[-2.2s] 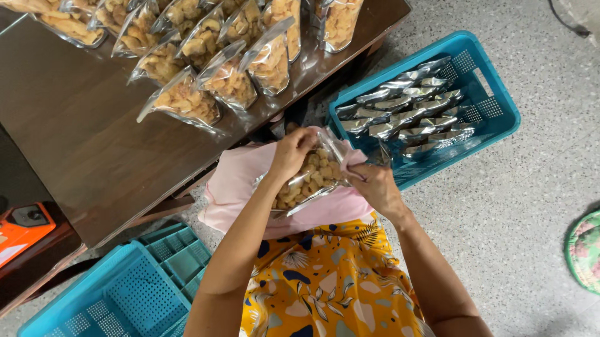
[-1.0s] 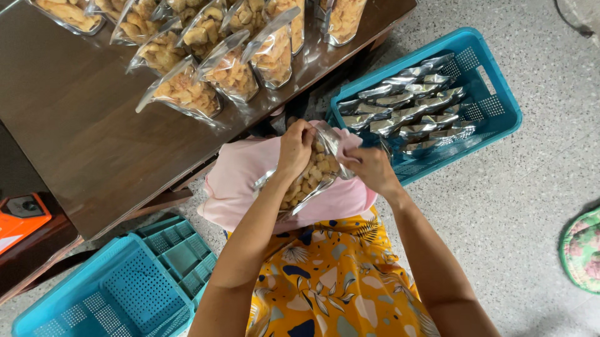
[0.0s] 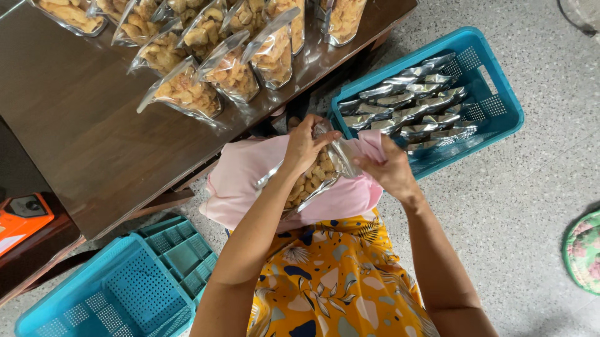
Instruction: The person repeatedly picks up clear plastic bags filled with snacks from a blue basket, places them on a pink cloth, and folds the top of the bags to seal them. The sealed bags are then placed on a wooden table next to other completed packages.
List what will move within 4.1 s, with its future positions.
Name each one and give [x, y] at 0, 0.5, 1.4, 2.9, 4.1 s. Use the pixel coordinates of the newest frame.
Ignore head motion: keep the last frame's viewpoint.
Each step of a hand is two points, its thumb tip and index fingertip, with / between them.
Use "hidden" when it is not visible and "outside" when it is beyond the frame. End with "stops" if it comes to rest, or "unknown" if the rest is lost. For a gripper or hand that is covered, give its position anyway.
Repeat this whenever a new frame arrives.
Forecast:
clear and silver snack pouch: [311, 172] [311, 173] [313, 174] [305, 177] outside
left hand: [340, 136]/[323, 123] [339, 134]/[325, 120] [326, 127]/[328, 125] [321, 129]/[322, 127] outside
right hand: [358, 160]/[361, 144] [348, 150]/[354, 136] [332, 136]/[335, 131] [355, 169]/[355, 164] [35, 12]/outside

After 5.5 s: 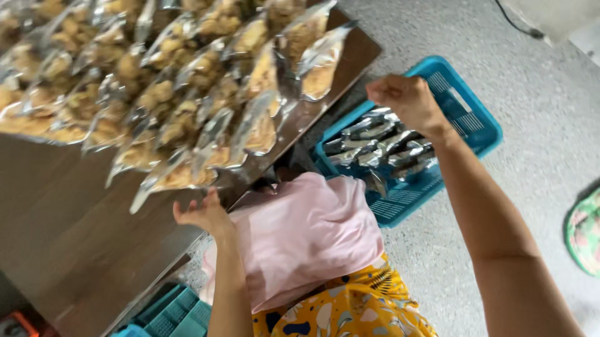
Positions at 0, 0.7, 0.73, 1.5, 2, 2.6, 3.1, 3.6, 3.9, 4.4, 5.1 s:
pink cloth: [298, 239] [298, 239] [298, 239] [298, 239] [298, 239] [310, 247] [322, 262] [310, 250] [327, 264] [298, 242] [294, 237]
clear and silver snack pouch: [377, 182] [378, 177] [379, 177] [383, 170] [274, 222] [293, 230] [303, 221] [296, 225] [293, 211] [278, 231] [276, 217]
left hand: [215, 187]/[179, 196] [279, 196]/[268, 189] [279, 197]/[267, 188] [395, 200]/[385, 146] [216, 246]/[220, 240] [237, 249]/[250, 243] [277, 258]/[276, 251] [272, 252]/[272, 244] [266, 245]/[269, 242] [270, 249]/[273, 245] [272, 247]/[275, 244]
right hand: [374, 95]/[373, 89] [381, 188]/[391, 173] [384, 188]/[392, 173] [422, 175]/[416, 165] [373, 145]/[374, 153] [396, 176]/[389, 183] [341, 276]/[339, 266] [330, 189]/[327, 180] [441, 209]/[431, 195] [293, 214]/[297, 212] [291, 268]/[301, 257]

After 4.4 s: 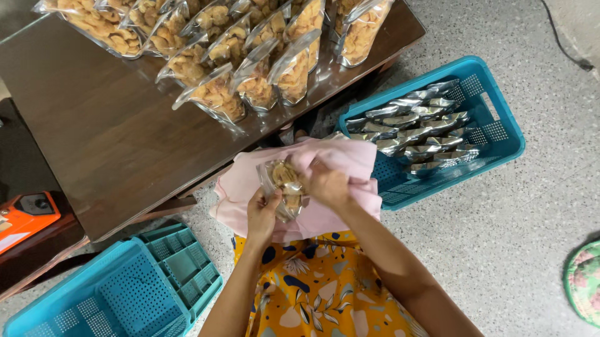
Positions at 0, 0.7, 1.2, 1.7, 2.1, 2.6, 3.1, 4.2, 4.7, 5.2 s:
pink cloth: [305, 192] [302, 185] [315, 199] [314, 182] [321, 194] [320, 201] [317, 190] [318, 204] [294, 193] [288, 194]
clear and silver snack pouch: [287, 183] [289, 169] [313, 161] [320, 152] [303, 170] [311, 167] [306, 165] [309, 179] [320, 189] [314, 186]
left hand: [278, 192]/[281, 191] [281, 190]/[283, 189] [282, 182]/[283, 188] [294, 213]/[292, 210] [281, 191]/[282, 190] [282, 190]/[282, 192] [273, 189]/[273, 183] [270, 195]/[273, 192] [335, 152]/[336, 132] [322, 141]/[321, 138]
right hand: [305, 168]/[309, 169] [294, 212]/[304, 206] [405, 146]/[394, 140] [299, 216]/[312, 208] [375, 158]/[371, 156] [359, 202]/[364, 189] [323, 205]/[327, 195] [361, 143]/[363, 137] [377, 194]/[374, 186] [336, 147]/[350, 155]

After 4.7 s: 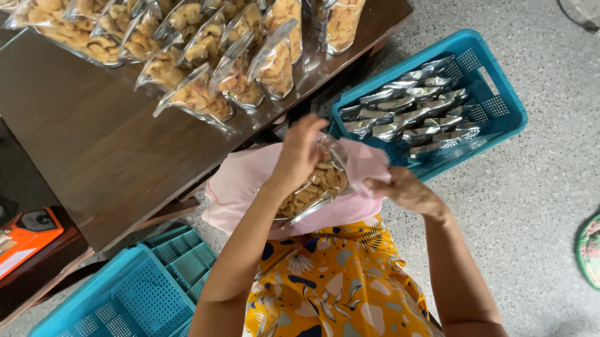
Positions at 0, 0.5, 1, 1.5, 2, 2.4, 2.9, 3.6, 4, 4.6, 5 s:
pink cloth: [286, 192] [283, 193] [285, 190] [285, 191] [307, 191] [289, 192] stops
left hand: [324, 146]/[324, 127] [312, 136]/[311, 133] [319, 144]/[321, 139] [316, 142]/[314, 140] [341, 143]/[320, 133] [337, 148]/[325, 141] [336, 149]/[326, 132] [321, 141]/[325, 137] [326, 139]/[326, 137] [326, 139]/[326, 140] [328, 142]/[326, 144]
right hand: [370, 186]/[367, 178] [326, 141]/[342, 148] [341, 154]/[354, 155] [348, 173]/[355, 179] [438, 161]/[426, 170] [359, 173]/[365, 157] [340, 157]/[356, 145] [334, 151]/[347, 144] [335, 149]/[336, 146] [339, 162]/[340, 158] [354, 189]/[362, 186]

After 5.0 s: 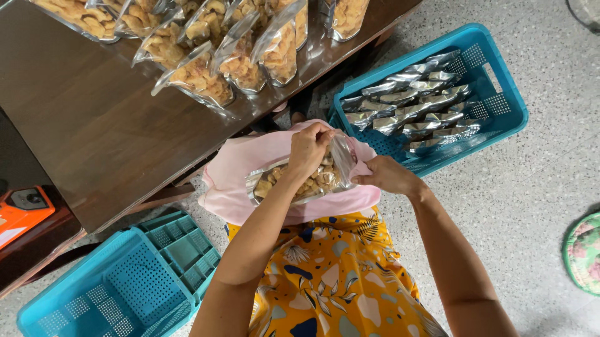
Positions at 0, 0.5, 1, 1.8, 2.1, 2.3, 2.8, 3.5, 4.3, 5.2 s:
pink cloth: [286, 180] [289, 179] [294, 191] [294, 191] [294, 191] [294, 191] [294, 191] [294, 191] [294, 191] [279, 202]
clear and silver snack pouch: [305, 175] [307, 175] [259, 177] [53, 42] [63, 41] [50, 17] stops
clear and silver snack pouch: hidden hidden hidden hidden hidden hidden [386, 108] [384, 138] [337, 136] [289, 170]
left hand: [333, 133]/[331, 136] [329, 131]/[327, 132] [233, 154]/[236, 142] [2, 34]/[1, 35] [19, 33]/[8, 22] outside [330, 107]/[328, 106] [338, 141]/[336, 132] [284, 167]/[289, 144] [246, 177]/[249, 171]
right hand: [356, 182]/[364, 180] [384, 166]/[399, 164] [295, 160]/[281, 145] [46, 6]/outside [53, 7]/outside outside [395, 78]/[394, 74] [386, 134]/[386, 133] [320, 166]/[322, 169] [370, 138]/[362, 156]

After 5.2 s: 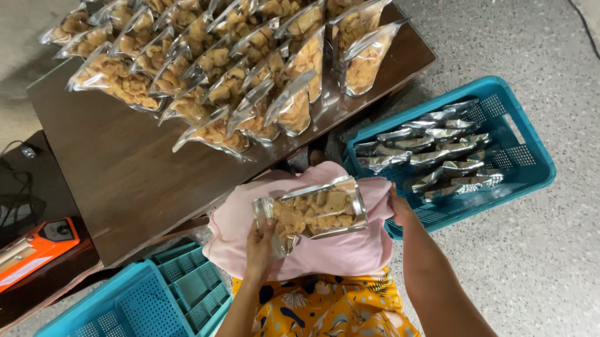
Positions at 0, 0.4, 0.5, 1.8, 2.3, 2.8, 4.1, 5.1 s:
pink cloth: [300, 234] [329, 227] [326, 223] [310, 215] [316, 230] [306, 210] [305, 203] [316, 205]
clear and silver snack pouch: [311, 212] [312, 208] [308, 210] [298, 205] [312, 209] [281, 216] [312, 229] [297, 229]
left hand: [270, 220]/[273, 212] [269, 219]/[272, 214] [268, 218]/[270, 212] [283, 235]/[287, 231] [277, 225]/[279, 225] [281, 230]/[285, 224] [284, 245]/[286, 252] [282, 231]/[282, 230]
right hand: [392, 178]/[384, 194] [459, 196]/[446, 183] [464, 187]/[459, 187] [308, 253]/[309, 244] [395, 187]/[386, 193] [286, 227]/[299, 224] [372, 184]/[369, 181] [343, 231]/[343, 219]

